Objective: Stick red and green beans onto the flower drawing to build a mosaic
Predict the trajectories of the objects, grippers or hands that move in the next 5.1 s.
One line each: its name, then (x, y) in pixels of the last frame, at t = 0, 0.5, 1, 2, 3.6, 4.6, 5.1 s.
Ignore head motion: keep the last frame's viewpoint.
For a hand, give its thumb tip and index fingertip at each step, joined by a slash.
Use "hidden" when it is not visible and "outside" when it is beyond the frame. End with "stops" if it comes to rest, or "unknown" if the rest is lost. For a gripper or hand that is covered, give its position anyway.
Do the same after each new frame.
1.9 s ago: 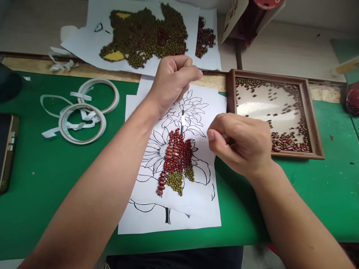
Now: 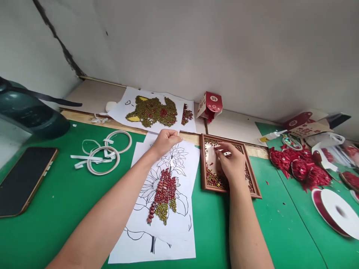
left hand: (184, 139)/(168, 141) (183, 140)/(169, 141) (183, 140)/(170, 141) (183, 141)/(170, 141) (183, 141)/(169, 141) (234, 243)/(216, 255) unknown
right hand: (218, 152)/(217, 145) (193, 168)/(197, 161) (179, 179)/(178, 168) (180, 178)/(175, 170) (216, 154)/(211, 150) (199, 165)/(193, 153) (185, 180)/(177, 169)

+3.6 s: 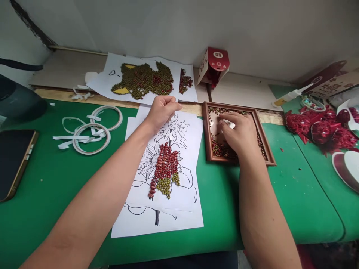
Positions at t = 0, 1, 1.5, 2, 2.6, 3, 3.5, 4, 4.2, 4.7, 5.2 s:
left hand: (182, 107)/(165, 109) (253, 209)/(231, 224) unknown
right hand: (223, 121)/(217, 118) (202, 133)/(195, 120) (187, 151)/(177, 140) (186, 152)/(176, 141) (185, 152)/(174, 132) (184, 153)/(173, 132) (182, 154)/(173, 133) (183, 151)/(173, 134) stops

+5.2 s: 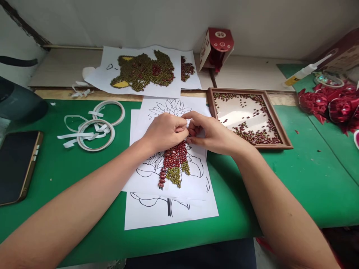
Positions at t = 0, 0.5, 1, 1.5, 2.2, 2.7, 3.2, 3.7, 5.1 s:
left hand: (181, 130)/(171, 131) (184, 137)/(174, 135) (184, 136)/(173, 135) (180, 133)/(172, 133) (181, 133)/(171, 132) (183, 132)/(172, 132) (180, 133)/(171, 133) (180, 133)/(171, 133) (183, 135)/(172, 136)
right hand: (189, 140)/(179, 125) (233, 108)/(225, 98) (231, 108)/(224, 106) (235, 109)/(228, 102) (234, 110)/(228, 98) (190, 141)/(189, 126) (190, 142)/(190, 127) (190, 142)/(190, 128) (232, 107)/(223, 105)

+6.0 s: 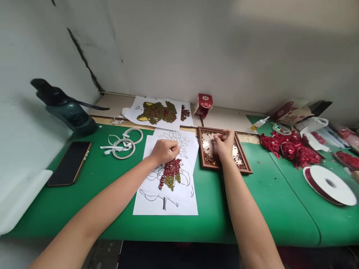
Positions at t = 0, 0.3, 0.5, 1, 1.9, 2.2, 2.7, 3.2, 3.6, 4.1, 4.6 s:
flower drawing sheet with bean mosaic: (169, 167) (169, 167) (169, 167) (171, 164) (172, 161) (170, 164) (168, 174) stops
left hand: (178, 147)/(169, 151) (177, 146)/(171, 152) (175, 145)/(173, 150) (172, 142)/(172, 145) (157, 136)/(158, 143) (178, 164)/(180, 151) (176, 186)/(178, 166) (174, 156)/(180, 145) (165, 152)/(172, 146) (171, 155)/(180, 148) (237, 155)/(226, 132)
right hand: (214, 136)/(222, 131) (215, 136)/(222, 132) (215, 138)/(217, 133) (220, 139)/(219, 132) (222, 136)/(222, 131) (219, 134)/(220, 131) (213, 127)/(214, 126) (216, 126)/(220, 123) (222, 123)/(226, 119) (230, 122)/(236, 120) (232, 120)/(238, 121)

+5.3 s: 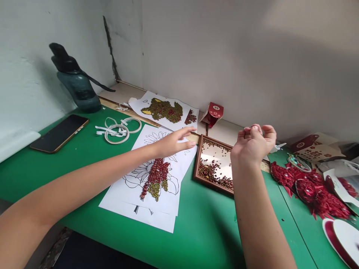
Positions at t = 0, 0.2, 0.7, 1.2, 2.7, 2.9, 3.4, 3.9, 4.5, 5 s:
left hand: (195, 144)/(199, 129) (169, 144)/(178, 131) (169, 159)/(174, 159) (172, 163)/(178, 163) (168, 160)/(171, 161) (166, 160)/(170, 162) (167, 161)/(171, 161) (169, 164)/(172, 160) (169, 163)/(172, 160) (172, 160)/(172, 160)
right hand: (251, 127)/(265, 129) (205, 137)/(218, 132) (176, 161)/(189, 148) (173, 164)/(186, 149) (176, 166)/(178, 156) (174, 165)/(176, 155) (174, 165)/(174, 156) (176, 166)/(174, 156) (173, 200)/(171, 204) (172, 215)/(171, 221)

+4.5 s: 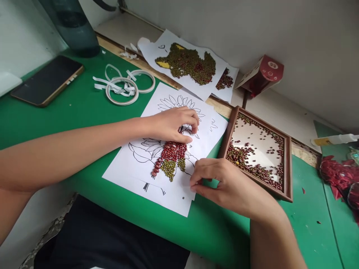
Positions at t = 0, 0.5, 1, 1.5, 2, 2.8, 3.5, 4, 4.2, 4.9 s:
right hand: (193, 185)/(190, 190) (187, 199)/(187, 207) unknown

